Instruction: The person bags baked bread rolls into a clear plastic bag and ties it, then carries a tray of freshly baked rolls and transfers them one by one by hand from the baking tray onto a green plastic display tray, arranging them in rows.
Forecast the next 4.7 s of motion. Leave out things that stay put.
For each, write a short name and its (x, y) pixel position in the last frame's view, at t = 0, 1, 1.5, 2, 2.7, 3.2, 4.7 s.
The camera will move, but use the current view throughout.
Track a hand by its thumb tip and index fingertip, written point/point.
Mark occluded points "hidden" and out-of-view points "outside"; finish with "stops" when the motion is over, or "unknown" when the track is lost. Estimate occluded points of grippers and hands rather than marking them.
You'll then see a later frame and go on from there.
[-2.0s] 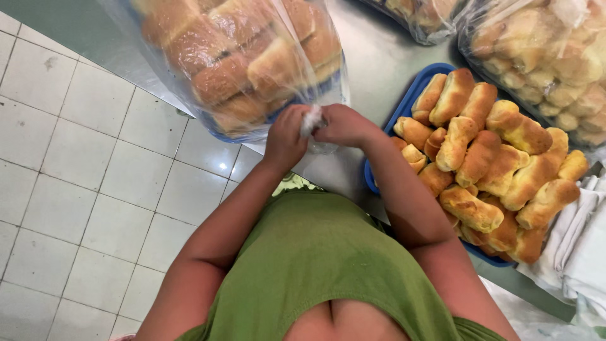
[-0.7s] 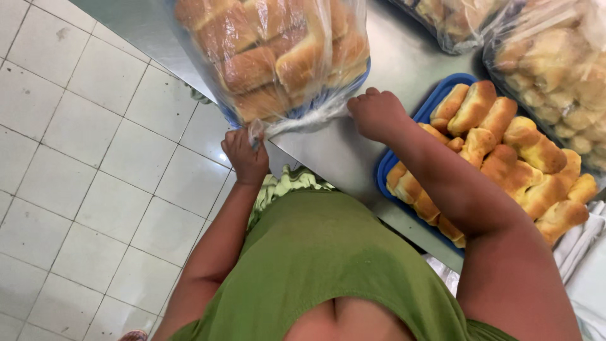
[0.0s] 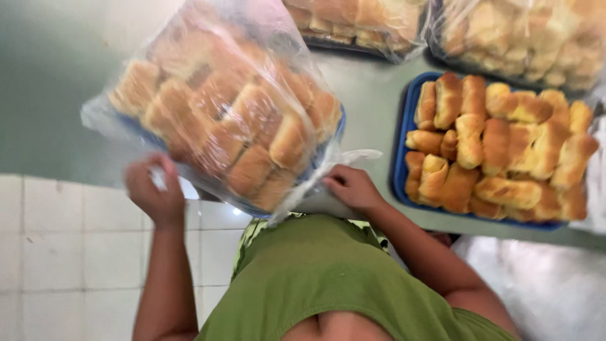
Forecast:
blue tray of bread rolls in a clear plastic bag: (227, 114) (233, 112) (223, 109) (222, 132) (297, 134) (309, 119) (298, 110)
left hand: (168, 165)/(162, 162) (110, 52)/(146, 73) (138, 156)/(168, 143) (130, 121)/(162, 127) (291, 53)/(299, 76) (326, 13)/(318, 25) (323, 148)/(314, 106)
right hand: (326, 182)/(328, 179) (373, 110)/(380, 94) (339, 115)/(337, 114) (311, 210)/(313, 214) (266, 237)/(261, 237) (230, 187)/(218, 193) (318, 158)/(329, 108)

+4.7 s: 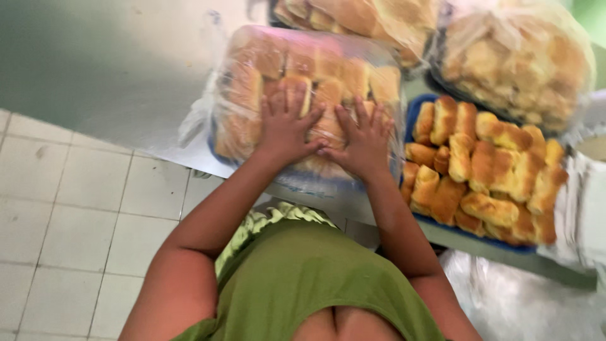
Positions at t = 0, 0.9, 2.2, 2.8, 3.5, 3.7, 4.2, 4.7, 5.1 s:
blue tray of bread rolls in a clear plastic bag: (308, 106) (301, 108) (289, 91) (317, 118) (300, 113) (313, 115) stops
left hand: (326, 144)/(324, 104) (217, 113)/(213, 96) outside (229, 149)/(219, 152) (272, 137)/(289, 90) (291, 147)/(312, 102) (279, 137)/(296, 91) (205, 76)/(200, 67) (164, 87)/(163, 92)
right hand: (319, 154)/(337, 109) (307, 134)/(310, 93) (277, 130)/(283, 116) (245, 55)/(246, 55) (295, 136)/(343, 95) (296, 134)/(339, 104) (294, 131)/(327, 110) (343, 217)/(349, 204) (370, 244)/(376, 236)

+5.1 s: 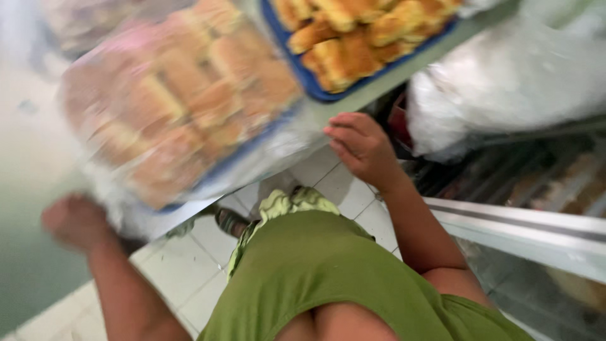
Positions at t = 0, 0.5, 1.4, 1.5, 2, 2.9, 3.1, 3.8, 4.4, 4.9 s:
left hand: (76, 199)/(82, 203) (50, 271)/(58, 272) (312, 119)/(321, 93) (331, 166)/(345, 150) (396, 261)/(424, 242) (262, 262)/(248, 258) (228, 277)/(219, 272) (156, 315)/(184, 321) (128, 248)/(130, 235) (151, 258)/(157, 244)
right hand: (335, 144)/(331, 133) (333, 152)/(327, 144) (322, 135)/(332, 99) (383, 152)/(415, 132) (377, 206)/(404, 211) (282, 330)/(273, 335) outside outside outside outside

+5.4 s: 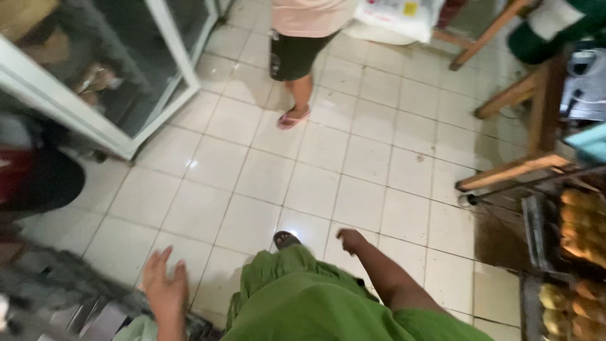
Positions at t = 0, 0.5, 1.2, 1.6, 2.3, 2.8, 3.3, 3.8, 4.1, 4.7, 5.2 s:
left hand: (181, 265)/(168, 251) (226, 230)/(228, 204) (279, 166)/(274, 173) (308, 123)/(295, 138) (287, 110)/(285, 117) (351, 38)/(350, 34) (359, 21)/(351, 25) outside outside outside outside
right hand: (345, 245)/(333, 236) (365, 241)/(352, 234) (399, 182)/(398, 186) (412, 209)/(410, 218) (433, 144)/(431, 139) (434, 105)/(428, 108) (462, 9)/(461, 17) outside outside outside outside

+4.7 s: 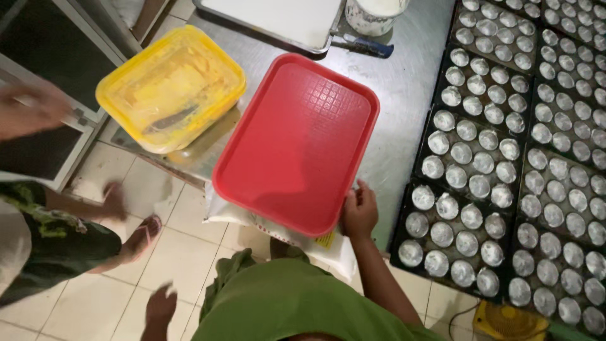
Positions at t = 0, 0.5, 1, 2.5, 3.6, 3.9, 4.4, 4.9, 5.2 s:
left hand: (181, 277)/(173, 261) (212, 191)/(197, 176) (213, 196)/(208, 181) (214, 196)/(210, 177) (214, 195)/(210, 177) (214, 195)/(210, 178) (216, 195)/(209, 178) (213, 193)/(207, 177) (211, 194)/(206, 177)
right hand: (352, 192)/(359, 182) (347, 200)/(355, 181) (348, 201)/(355, 180) (347, 198)/(354, 178) (348, 198)/(354, 179) (347, 199)/(355, 180) (349, 200)/(348, 186) (348, 200)/(344, 195) (346, 200)/(342, 196)

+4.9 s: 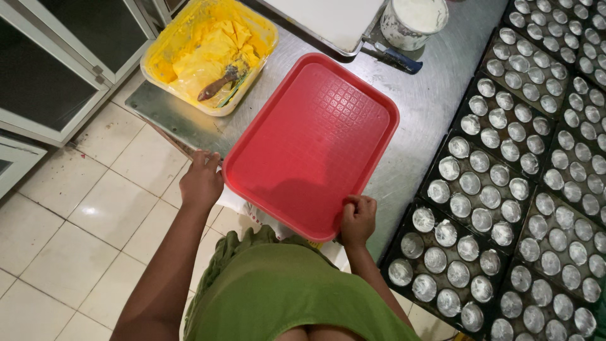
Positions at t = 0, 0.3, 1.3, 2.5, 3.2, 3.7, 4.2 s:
left hand: (220, 172)/(218, 155) (218, 172)/(216, 155) (222, 165)/(218, 158) (229, 167)/(225, 160) (224, 169)/(220, 163) (218, 166)/(213, 159) (222, 160)/(213, 147)
right hand: (352, 205)/(349, 199) (351, 204)/(347, 199) (351, 206)/(348, 201) (352, 207)/(349, 203) (349, 210)/(345, 206) (342, 206)/(339, 204) (342, 197)/(341, 193)

